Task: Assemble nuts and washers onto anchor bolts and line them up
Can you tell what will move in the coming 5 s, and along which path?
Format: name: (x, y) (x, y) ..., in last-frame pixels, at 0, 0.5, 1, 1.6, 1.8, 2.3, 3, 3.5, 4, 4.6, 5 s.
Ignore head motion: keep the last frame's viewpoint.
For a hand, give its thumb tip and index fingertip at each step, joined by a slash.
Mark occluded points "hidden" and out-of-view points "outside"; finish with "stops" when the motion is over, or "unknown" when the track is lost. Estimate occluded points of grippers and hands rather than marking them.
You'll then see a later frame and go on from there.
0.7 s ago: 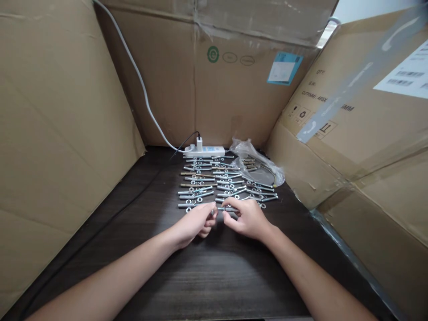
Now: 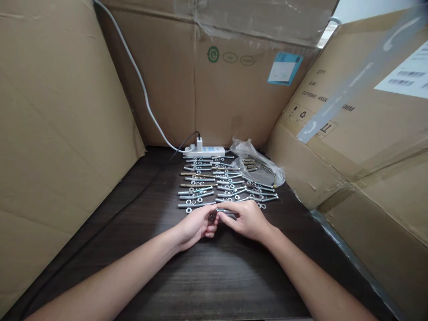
silver anchor bolt: (226, 212) (226, 210) (222, 209) (224, 212) (236, 202) (241, 210) (240, 209) stops
silver bolt sleeve: hidden hidden hidden hidden (218, 202) (223, 217) (229, 210) hidden hidden (228, 207) (228, 207)
left hand: (217, 206)/(218, 216) (218, 209)/(218, 219) (221, 206)/(216, 212) (225, 211)/(221, 216) (216, 202)/(212, 207) (219, 218)/(216, 220) (225, 212)/(221, 213) (233, 226)/(233, 226) (235, 220)/(239, 221) (214, 211)/(218, 217) (219, 216)/(231, 214)
right hand: (221, 215)/(214, 208) (222, 213)/(218, 207) (225, 211)/(225, 214) (224, 218)/(215, 211) (242, 204)/(235, 201) (246, 211)/(235, 213) (246, 210)/(240, 211) (247, 203)/(244, 203) (250, 196)/(247, 196) (252, 215)/(245, 223) (251, 210)/(239, 214)

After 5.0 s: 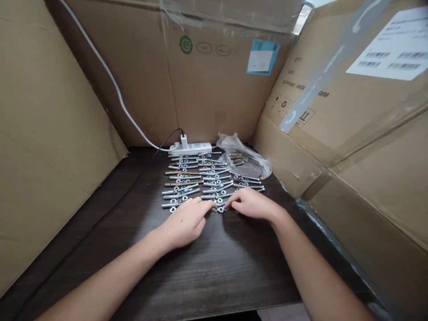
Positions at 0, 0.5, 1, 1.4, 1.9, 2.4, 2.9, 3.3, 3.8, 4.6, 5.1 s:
brass anchor bolt: hidden hidden hidden (236, 162) (238, 166) (215, 199) (216, 201) (216, 204) (215, 202) stops
left hand: (203, 215)/(215, 211) (205, 214)/(214, 214) (204, 218)/(203, 224) (203, 218)/(204, 223) (202, 212)/(210, 211) (204, 204)/(212, 199) (206, 204)/(208, 203) (206, 203)/(201, 212) (206, 205)/(210, 203) (203, 203)/(206, 200) (204, 200)/(204, 205)
right hand: (235, 205)/(224, 210) (260, 174)/(254, 174) (238, 163)/(233, 160) (238, 166)/(236, 164) (236, 169)/(234, 164) (214, 204)/(210, 198) (210, 204)/(208, 202) (209, 206)/(212, 211) (211, 202)/(213, 207) (208, 205)/(205, 205) (209, 203)/(207, 203)

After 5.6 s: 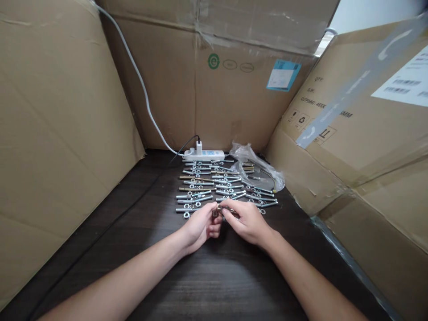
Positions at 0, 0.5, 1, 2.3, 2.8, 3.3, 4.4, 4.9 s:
brass anchor bolt: (226, 210) (227, 212) (226, 212) (195, 222) (195, 221) (206, 216) stops
left hand: (218, 204)/(220, 215) (218, 206)/(218, 216) (218, 205)/(217, 212) (177, 223)/(178, 223) (181, 221)/(180, 221) (192, 246)/(196, 247) (185, 230)/(187, 223) (218, 215)/(219, 222)
right hand: (225, 212)/(219, 211) (228, 216)/(223, 212) (226, 216)/(219, 212) (206, 226)/(201, 225) (204, 221)/(200, 221) (216, 212)/(212, 211) (227, 203)/(224, 204) (246, 189)/(242, 190)

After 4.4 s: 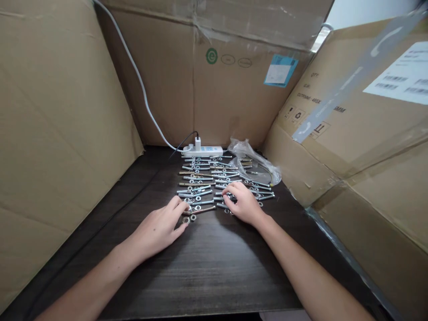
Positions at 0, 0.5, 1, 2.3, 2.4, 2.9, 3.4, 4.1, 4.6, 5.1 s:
silver anchor bolt: hidden hidden (250, 170) (221, 197) (221, 198) (223, 204) (224, 203) (224, 202) (220, 203) (221, 206)
left hand: (187, 222)/(189, 216) (219, 207)/(219, 213) (210, 192)/(207, 202) (213, 202)/(218, 199) (213, 203)/(219, 198) (217, 205)/(217, 211) (217, 209)/(219, 203) (213, 196)/(212, 208) (215, 199)/(215, 211) (216, 200)/(216, 210)
right hand: (227, 196)/(223, 197) (244, 183)/(241, 184) (253, 173)/(248, 170) (221, 204)/(215, 197) (221, 205)/(214, 198) (221, 210)/(217, 205) (221, 209)/(217, 204) (223, 206)/(220, 202) (219, 209)/(214, 203) (219, 212)/(216, 205)

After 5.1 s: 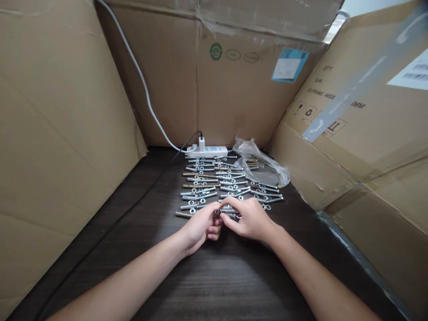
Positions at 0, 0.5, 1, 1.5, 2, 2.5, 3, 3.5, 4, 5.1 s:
silver anchor bolt: (227, 211) (229, 210) (229, 210) (228, 211) (242, 217) (245, 221) (250, 216) stops
silver bolt sleeve: hidden (216, 212) (216, 215) (224, 217) (231, 220) stops
left hand: (221, 204)/(221, 214) (221, 205)/(220, 215) (222, 206)/(221, 214) (231, 209)/(229, 216) (229, 222)/(225, 226) (228, 223)/(226, 222) (234, 224)/(232, 223) (247, 247)/(247, 247) (229, 211)/(233, 207) (213, 213)/(217, 218)
right hand: (224, 216)/(221, 209) (225, 214)/(223, 211) (225, 213)/(228, 212) (225, 220)/(225, 211) (245, 219)/(244, 216) (251, 222)/(247, 223) (249, 206)/(245, 208) (251, 199)/(247, 201) (251, 196)/(248, 199) (256, 173)/(254, 172)

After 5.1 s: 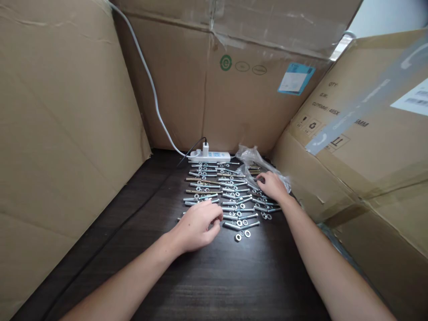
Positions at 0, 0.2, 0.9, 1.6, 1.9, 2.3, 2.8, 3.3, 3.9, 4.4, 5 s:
silver anchor bolt: (259, 178) (263, 178) (229, 208) (231, 214) (231, 215) (233, 217) stops
left hand: (216, 221)/(220, 227) (218, 220)/(222, 225) (220, 212)/(223, 206) (222, 213)/(224, 212) (224, 214)/(225, 214) (224, 213)/(225, 220) (225, 214)/(222, 228) (222, 217)/(227, 220) (218, 220)/(226, 220) (225, 219)/(228, 221) (224, 215)/(225, 219)
right hand: (258, 181)/(256, 179) (264, 181)/(263, 179) (232, 212)/(229, 208) (227, 218)/(226, 216) (227, 219)/(224, 211) (228, 223)/(225, 215) (230, 221)/(228, 214) (231, 223)/(229, 217) stops

